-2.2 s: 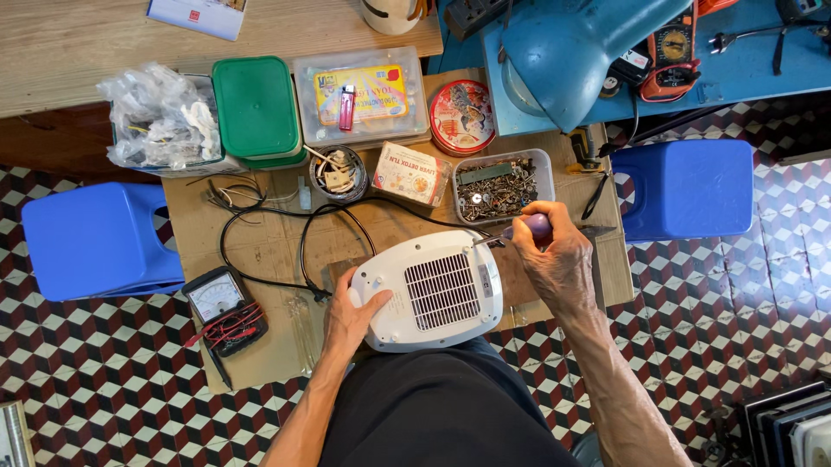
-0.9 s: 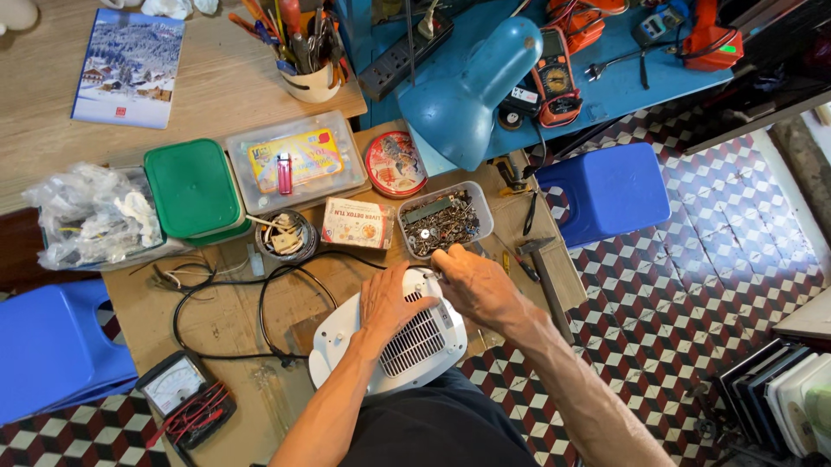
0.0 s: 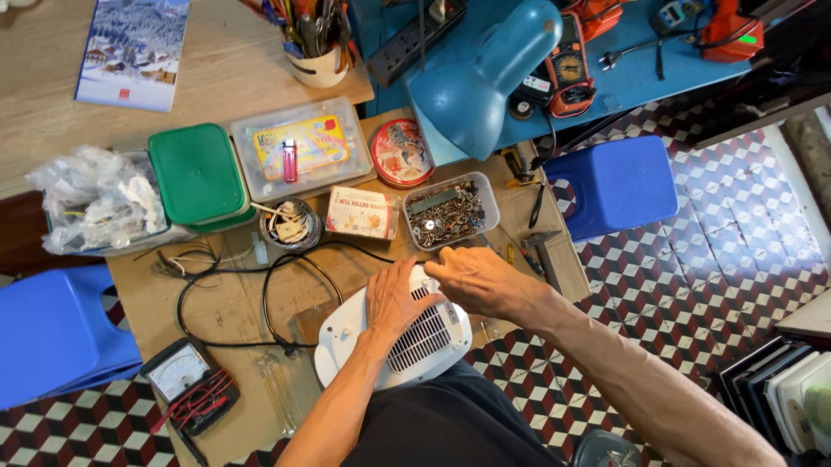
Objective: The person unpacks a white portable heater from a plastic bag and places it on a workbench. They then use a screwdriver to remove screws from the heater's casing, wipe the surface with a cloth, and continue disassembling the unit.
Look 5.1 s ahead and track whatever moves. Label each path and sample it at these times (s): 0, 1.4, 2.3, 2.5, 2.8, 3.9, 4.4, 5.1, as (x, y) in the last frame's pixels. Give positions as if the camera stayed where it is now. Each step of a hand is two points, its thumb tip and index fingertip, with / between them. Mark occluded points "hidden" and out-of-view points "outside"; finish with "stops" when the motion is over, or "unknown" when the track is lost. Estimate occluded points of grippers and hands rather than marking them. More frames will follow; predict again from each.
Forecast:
purple-handled screwdriver: (427, 263) hidden hidden hidden hidden (454, 293) (467, 297) (455, 285)
white portable heater: (395, 330) (389, 336) (392, 337) (393, 335) (393, 340) (402, 345) stops
left hand: (442, 300)/(411, 256) (431, 279)/(432, 276) (440, 281)/(439, 275) (438, 280)/(437, 276) (442, 283)/(436, 276) (447, 318)/(425, 279) stops
right hand: (441, 283)/(443, 274) (434, 276)/(449, 272) (442, 291)/(448, 273) (437, 281)/(457, 266) (450, 287)/(445, 275) (468, 313)/(464, 295) (456, 304)/(489, 300) (477, 299)/(464, 292)

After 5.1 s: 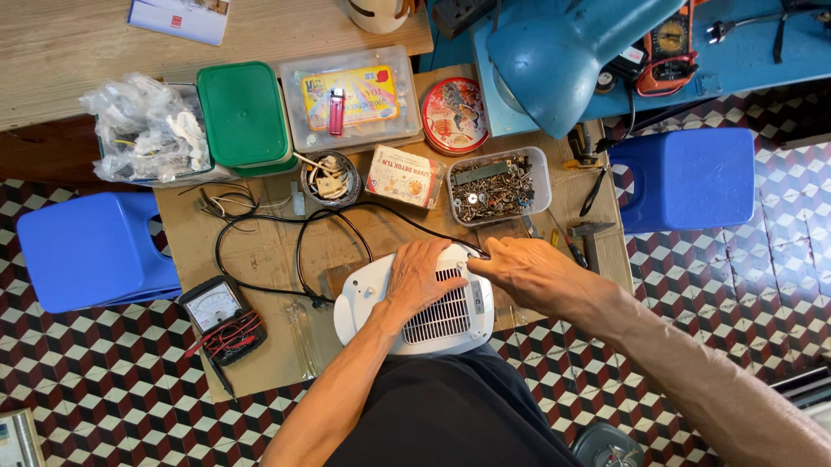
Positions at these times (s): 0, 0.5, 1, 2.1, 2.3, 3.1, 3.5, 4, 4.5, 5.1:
purple-handled screwdriver: (478, 254) (488, 266) (468, 264) (471, 268) (472, 276) (491, 269) (480, 280) (477, 274) (473, 268) (480, 281)
white portable heater: (415, 301) (407, 307) (409, 310) (407, 311) (404, 316) (406, 321) (405, 322) (402, 311) stops
left hand: (463, 285)/(448, 243) (469, 268)/(469, 256) (471, 269)/(471, 258) (466, 268)/(463, 262) (468, 274)/(461, 264) (482, 285)/(490, 267) (477, 278)/(475, 265) (471, 274)/(468, 265) (466, 270)/(461, 262) (463, 273)/(471, 263)
right hand: (499, 273)/(486, 264) (469, 270)/(502, 275) (474, 276)/(494, 268) (470, 274)/(487, 268) (493, 282)/(485, 267) (477, 295)/(472, 271) (476, 287)/(482, 271) (471, 283)/(479, 272) (468, 285)/(490, 260) (472, 292)/(487, 265)

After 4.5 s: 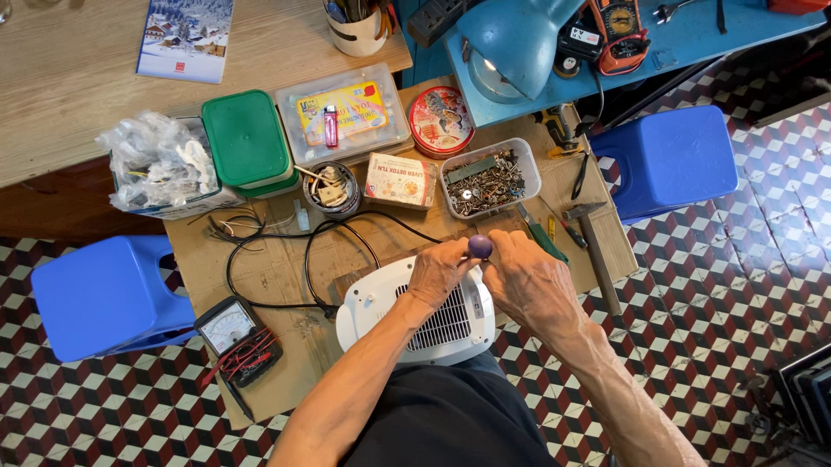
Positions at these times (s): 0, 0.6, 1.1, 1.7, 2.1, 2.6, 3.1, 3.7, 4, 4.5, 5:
purple-handled screwdriver: (478, 248) (487, 259) (496, 254) (522, 266) (419, 273) (426, 258) (441, 239) (380, 272) (349, 284) hidden hidden
white portable heater: (417, 311) (418, 309) (418, 306) (415, 307) (420, 314) (423, 312) (424, 305) (426, 302) (425, 304) (438, 301) (450, 300)
left hand: (474, 261)/(467, 253) (471, 264)/(477, 253) (468, 283)/(450, 243) (441, 280)/(423, 246) (397, 313)/(349, 280) (397, 313)/(356, 283) (401, 308)/(356, 282) (392, 308)/(357, 286) (391, 308)/(359, 288) (398, 307)/(364, 287) (405, 306)/(376, 287)
right hand: (476, 263)/(493, 239) (481, 270)/(490, 244) (486, 265)/(498, 243) (517, 272)/(535, 252) (418, 277)/(429, 256) (421, 260)/(431, 242) (434, 244)/(443, 226) (378, 281)/(379, 260) (359, 300)/(352, 285) (346, 316)/(363, 294) (358, 335)/(341, 322)

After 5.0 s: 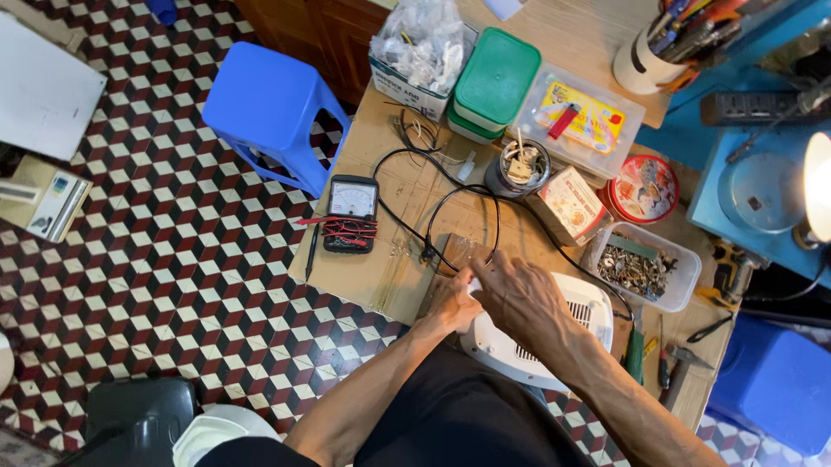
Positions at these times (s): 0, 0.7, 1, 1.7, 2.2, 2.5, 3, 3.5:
left hand: (492, 301)/(479, 267) (499, 294)/(480, 273) (489, 296)/(474, 281) (476, 293)/(471, 284) (470, 285)/(468, 282) (471, 278)/(469, 274) (485, 275)/(477, 269) (484, 275)/(475, 277)
right hand: (489, 293)/(483, 272) (492, 294)/(472, 282) (487, 288)/(468, 277) (475, 302)/(465, 282) (466, 288)/(469, 268) (468, 276)/(468, 256) (469, 267)/(483, 255) (472, 260)/(486, 249)

